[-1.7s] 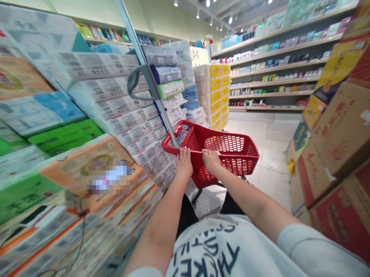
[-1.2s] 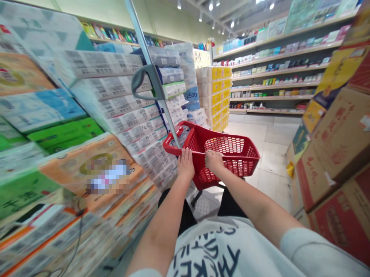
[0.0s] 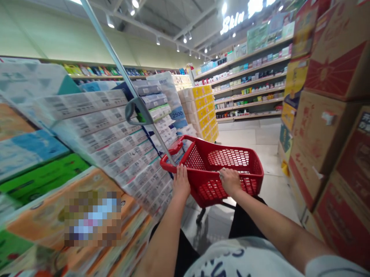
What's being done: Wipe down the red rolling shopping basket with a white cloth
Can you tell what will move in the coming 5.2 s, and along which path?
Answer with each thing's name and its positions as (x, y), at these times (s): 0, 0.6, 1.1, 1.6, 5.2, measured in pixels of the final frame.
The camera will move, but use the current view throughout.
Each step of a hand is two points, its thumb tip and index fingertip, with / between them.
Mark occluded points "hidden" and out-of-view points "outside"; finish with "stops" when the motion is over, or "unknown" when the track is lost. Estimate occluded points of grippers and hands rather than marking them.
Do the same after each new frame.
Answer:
red rolling shopping basket: (214, 171) (209, 160) (202, 164) (205, 165) hidden
white cloth: (221, 175) (214, 180) (209, 184) (220, 190) hidden
left hand: (185, 179)/(185, 166) (202, 180)/(204, 167) (196, 185)/(198, 172) (202, 186)/(200, 172) (151, 117)/(153, 114)

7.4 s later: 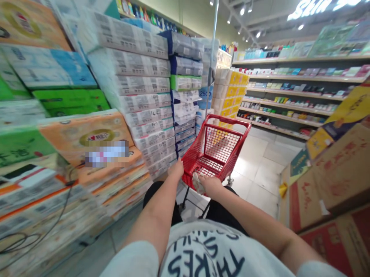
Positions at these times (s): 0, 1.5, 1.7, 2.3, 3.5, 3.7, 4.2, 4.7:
white cloth: hidden (205, 173) (201, 173) (201, 173) (203, 164) (205, 168) (201, 168) (201, 168)
left hand: (181, 161)/(180, 158) (196, 175)/(195, 164) (196, 176)/(195, 165) (193, 175)/(198, 164) (190, 177)/(197, 164) stops

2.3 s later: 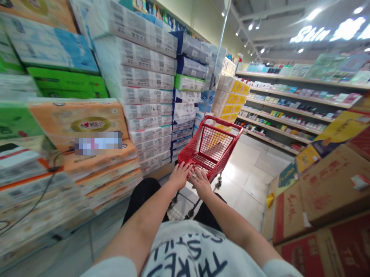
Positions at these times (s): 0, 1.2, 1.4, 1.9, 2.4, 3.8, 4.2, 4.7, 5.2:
red rolling shopping basket: (209, 152) (211, 152) (210, 152) (210, 152) (209, 152) (208, 154) (208, 158) (213, 158) (215, 160)
white cloth: (194, 175) (198, 166) (198, 170) (195, 170) (195, 170) hidden (195, 170) (208, 163) (203, 162)
right hand: (194, 181)/(189, 172) (202, 176)/(196, 165) (197, 182)/(192, 175) (199, 178)/(193, 169) (197, 179)/(193, 170) (201, 174)/(199, 177) (200, 174)/(195, 169) (211, 171)/(206, 166) (202, 171)/(198, 162)

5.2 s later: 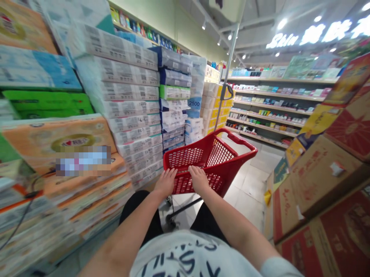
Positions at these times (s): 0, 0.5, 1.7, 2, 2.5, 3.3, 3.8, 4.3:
red rolling shopping basket: (205, 163) (206, 162) (198, 165) (198, 165) (192, 167) (187, 169) stops
white cloth: (194, 167) (190, 166) (194, 165) (194, 165) (187, 167) (176, 170) (174, 169) (173, 168)
left hand: (172, 181)/(176, 172) (176, 182)/(181, 170) (168, 182)/(168, 168) (168, 182)/(169, 168) (163, 183)/(165, 168) (161, 183)/(162, 172) (162, 184)/(164, 172) (171, 180)/(165, 171)
right hand: (194, 176)/(189, 168) (198, 175)/(191, 166) (200, 173)/(192, 164) (197, 173)/(191, 165) (187, 171)/(182, 165) (179, 177)/(174, 170) (180, 176)/(173, 168) (178, 175)/(173, 166)

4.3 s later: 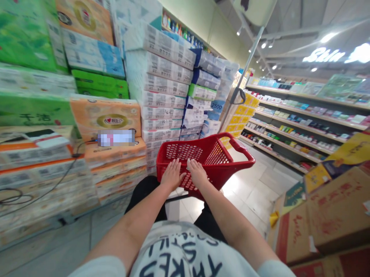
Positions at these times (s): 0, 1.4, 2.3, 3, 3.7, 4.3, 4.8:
white cloth: (188, 162) (210, 162) (224, 159) (221, 159) hidden hidden hidden
left hand: (185, 173)/(180, 162) (192, 171)/(191, 163) (191, 170)/(191, 163) (197, 172)/(197, 162) (200, 173)/(202, 163) (202, 174)/(204, 164) (199, 175)/(204, 165)
right hand: (192, 169)/(189, 160) (210, 167)/(205, 162) (219, 168)/(215, 160) (220, 168)/(215, 159) (218, 168)/(215, 160) stops

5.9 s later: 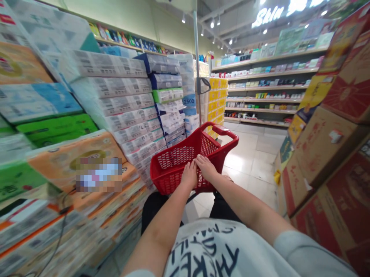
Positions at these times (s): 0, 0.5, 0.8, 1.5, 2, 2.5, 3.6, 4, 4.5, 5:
red rolling shopping basket: (191, 161) (192, 163) (196, 163) (204, 161) (197, 158) (200, 158) (201, 156) (201, 156) (201, 153) (201, 152)
white cloth: (198, 158) (221, 148) (225, 150) (219, 151) (214, 152) (224, 164) (212, 164) (212, 163) stops
left hand: (194, 174)/(196, 162) (198, 174)/(198, 161) (198, 179)/(199, 164) (188, 175)/(190, 162) (214, 162)/(214, 150) (222, 162)/(224, 155) (212, 164)/(214, 153) (217, 163)/(217, 152) (212, 162)/(211, 151) (215, 162)/(214, 151)
right hand: (203, 166)/(196, 159) (224, 152)/(218, 147) (223, 152)/(222, 151) (214, 166)/(211, 160) (215, 159)/(211, 148) (232, 155)/(230, 157) (224, 157)/(222, 155) (223, 156)/(221, 148) (219, 156)/(217, 147) (217, 155)/(217, 147)

